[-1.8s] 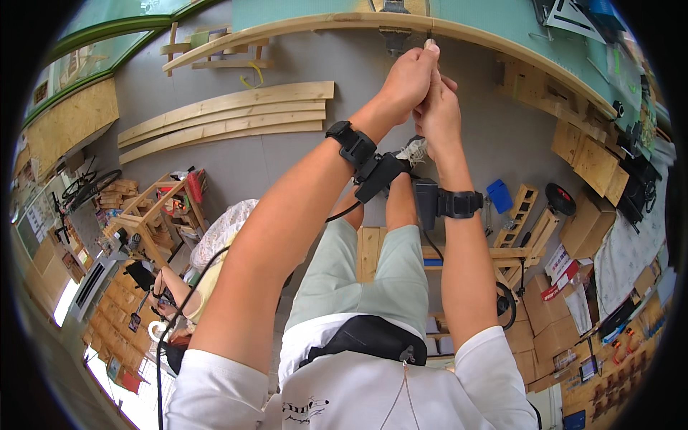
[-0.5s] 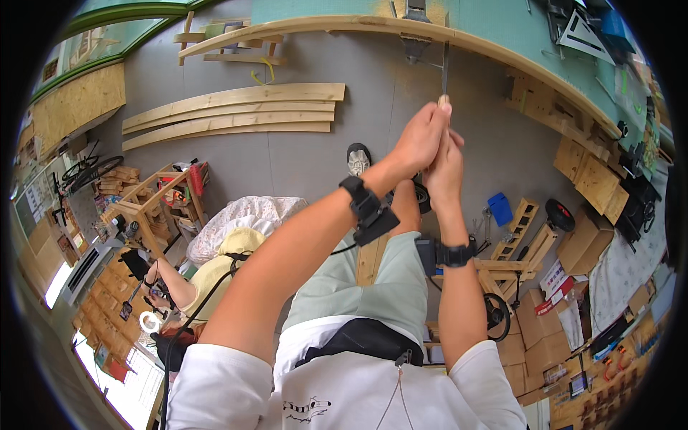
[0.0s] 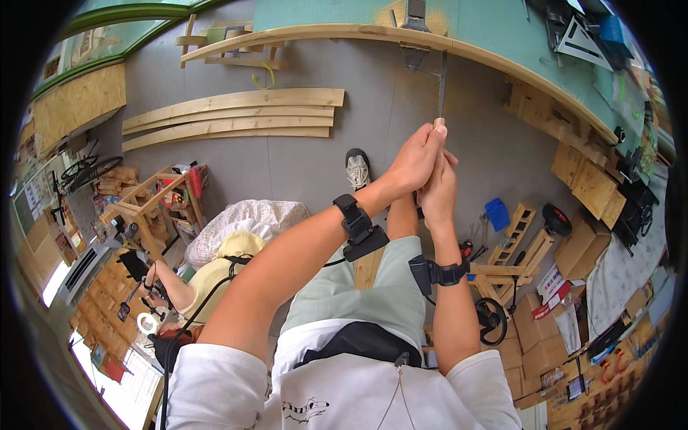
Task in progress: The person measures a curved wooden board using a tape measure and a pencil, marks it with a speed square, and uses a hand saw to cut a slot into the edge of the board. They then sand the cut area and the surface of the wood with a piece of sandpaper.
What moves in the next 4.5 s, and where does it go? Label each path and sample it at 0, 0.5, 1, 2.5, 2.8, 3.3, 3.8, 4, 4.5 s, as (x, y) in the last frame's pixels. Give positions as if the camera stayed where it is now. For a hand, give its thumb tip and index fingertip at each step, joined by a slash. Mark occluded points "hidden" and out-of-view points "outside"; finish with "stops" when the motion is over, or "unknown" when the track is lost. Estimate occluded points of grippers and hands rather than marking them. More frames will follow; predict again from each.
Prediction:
hand saw with wooden handle: (442, 100) (446, 69) (443, 120) (452, 75) (447, 78) (443, 74) (469, 117) (513, 113) (509, 4)
short wooden board offcut: (541, 81) (541, 81) (541, 81) (553, 87) (552, 87) (549, 90) (602, 107) (620, 98) (620, 81)
left hand: (442, 125)/(441, 144) (447, 91)/(448, 113) (457, 90)/(442, 77) (479, 55)/(478, 49) (475, 54)/(470, 46) (473, 60)/(465, 53) (511, 69)/(508, 59) (520, 51)/(514, 42) (534, 64)/(524, 49)
right hand: (439, 143)/(418, 149) (447, 106)/(425, 124) (440, 137)/(419, 149) (444, 100)/(427, 119) (440, 101)/(424, 120) (438, 100)/(425, 119) (458, 142)/(455, 151) (497, 136)/(501, 136) (552, 93)/(549, 83)

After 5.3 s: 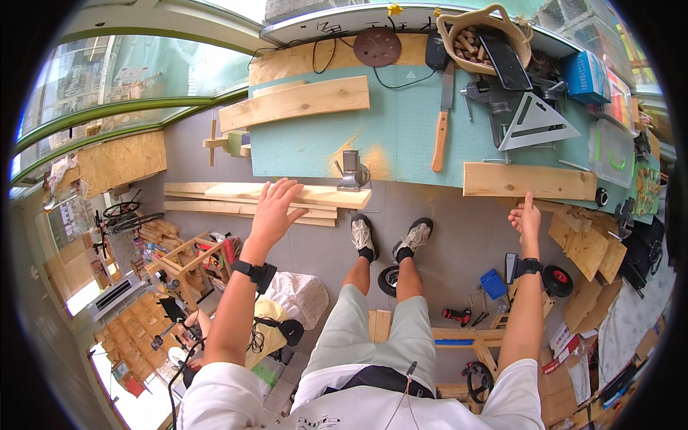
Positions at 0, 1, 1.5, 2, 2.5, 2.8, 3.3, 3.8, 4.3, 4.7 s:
long pale wooden board: (303, 196) (248, 187) (283, 101) (279, 101) (278, 103) (283, 104) (271, 109) (279, 125) (266, 125) (264, 122)
short wooden board offcut: (530, 182) (494, 158) stops
left hand: (304, 205)/(302, 186) (263, 189)/(268, 181) (286, 109)/(293, 95) (302, 116)/(303, 77) (300, 117)/(303, 81) (301, 117)/(303, 81) (301, 127)/(301, 92) (327, 149)/(324, 109) (304, 150)/(296, 112) (329, 133)/(334, 99)
right hand: (522, 195)/(515, 203) (347, 228)/(354, 207) (391, 262)/(394, 254) (404, 259)/(405, 253) (404, 262)/(404, 256) (427, 258)/(425, 255) (447, 189)/(445, 185) (399, 74)/(413, 64) (388, 58)/(416, 46) (383, 55)/(395, 46)

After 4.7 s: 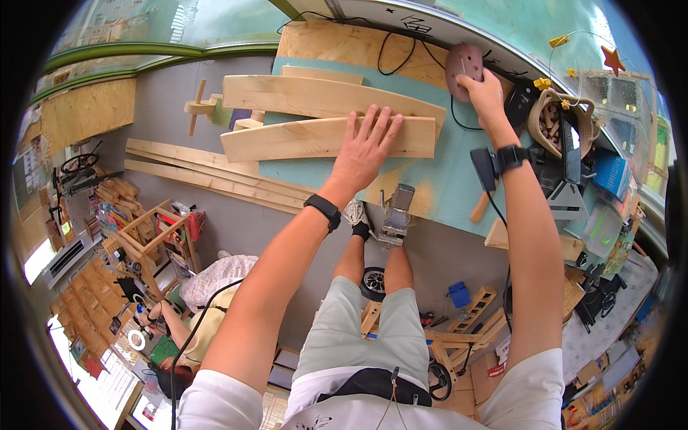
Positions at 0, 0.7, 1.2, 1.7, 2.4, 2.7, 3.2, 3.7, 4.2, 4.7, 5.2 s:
long pale wooden board: (331, 138) (366, 187) (409, 190) (389, 214) (371, 166) (388, 90) (297, 114) (339, 160) (375, 149) (359, 162) (322, 186)
round sandpaper disc: (464, 72) (454, 153) (462, 145) (419, 215) (471, 179) (475, 190) (471, 175) (454, 185) (450, 172) (449, 173) (434, 158)
left hand: (372, 147)/(395, 113) (350, 172)/(385, 135) (352, 167)/(390, 132) (353, 173)/(388, 137) (362, 148)/(360, 132) (346, 108)/(331, 88) (187, 94)/(198, 90) (243, 142)/(250, 143) (347, 156)/(349, 118) (363, 155)/(395, 122) (348, 160)/(383, 124)
right hand: (459, 79)/(469, 72) (449, 171)/(441, 142) (446, 172)/(438, 142) (432, 208)/(413, 181) (469, 189)/(469, 158) (472, 199)/(474, 172) (464, 184)/(466, 165) (445, 184)/(445, 171) (443, 176)/(444, 162) (448, 179)/(443, 161) (432, 178)/(420, 150)

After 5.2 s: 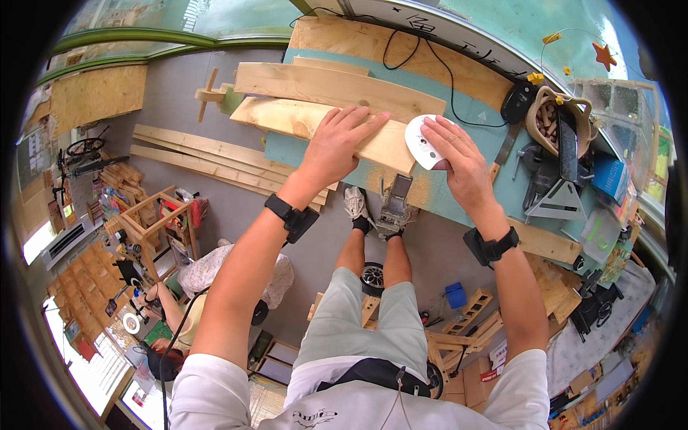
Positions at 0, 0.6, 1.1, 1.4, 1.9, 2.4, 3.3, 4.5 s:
long pale wooden board: (323, 128) (333, 132) (315, 134) (316, 129) (305, 127) stops
long knotty wooden board: (341, 87) (341, 87) (341, 87) (341, 87) (342, 91) (332, 97) (335, 104) (168, 58)
round sandpaper disc: (429, 142) (463, 141) (460, 159) (472, 189) (473, 174) (449, 134) (429, 160) (470, 154)
left hand: (351, 147)/(385, 114) (347, 155)/(379, 123) (341, 161)/(371, 136) (346, 149)/(368, 121) (404, 121)/(424, 91) (373, 132)/(412, 100) (377, 141)/(413, 111) (185, 44)/outside
right hand: (429, 165)/(417, 137) (461, 160)/(440, 135) (465, 176)/(458, 146) (472, 199)/(471, 175) (473, 187)/(472, 161) (452, 150)/(439, 120) (429, 179)/(411, 154) (473, 164)/(474, 145)

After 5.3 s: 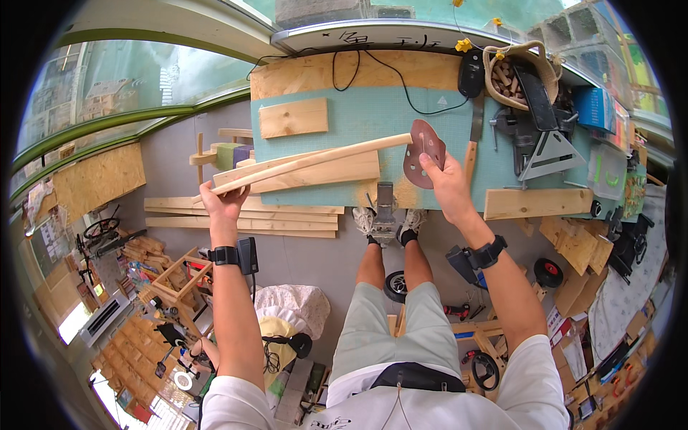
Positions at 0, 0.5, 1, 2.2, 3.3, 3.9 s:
long knotty wooden board: (306, 160) (302, 162) (305, 164) (304, 168) (311, 163) (305, 174)
round sandpaper disc: (424, 155) (404, 148) (413, 136) (400, 182) (445, 165) (454, 144)
left hand: (209, 177)/(224, 171) (243, 172)/(253, 183) (376, 158)/(367, 120) (362, 181)/(371, 123) (314, 129)/(308, 93) (307, 193)/(304, 152)
right hand: (423, 154)/(415, 144) (405, 151)/(400, 141) (419, 147)/(410, 126) (412, 190)/(386, 177) (447, 173)/(441, 152) (471, 195)/(471, 184)

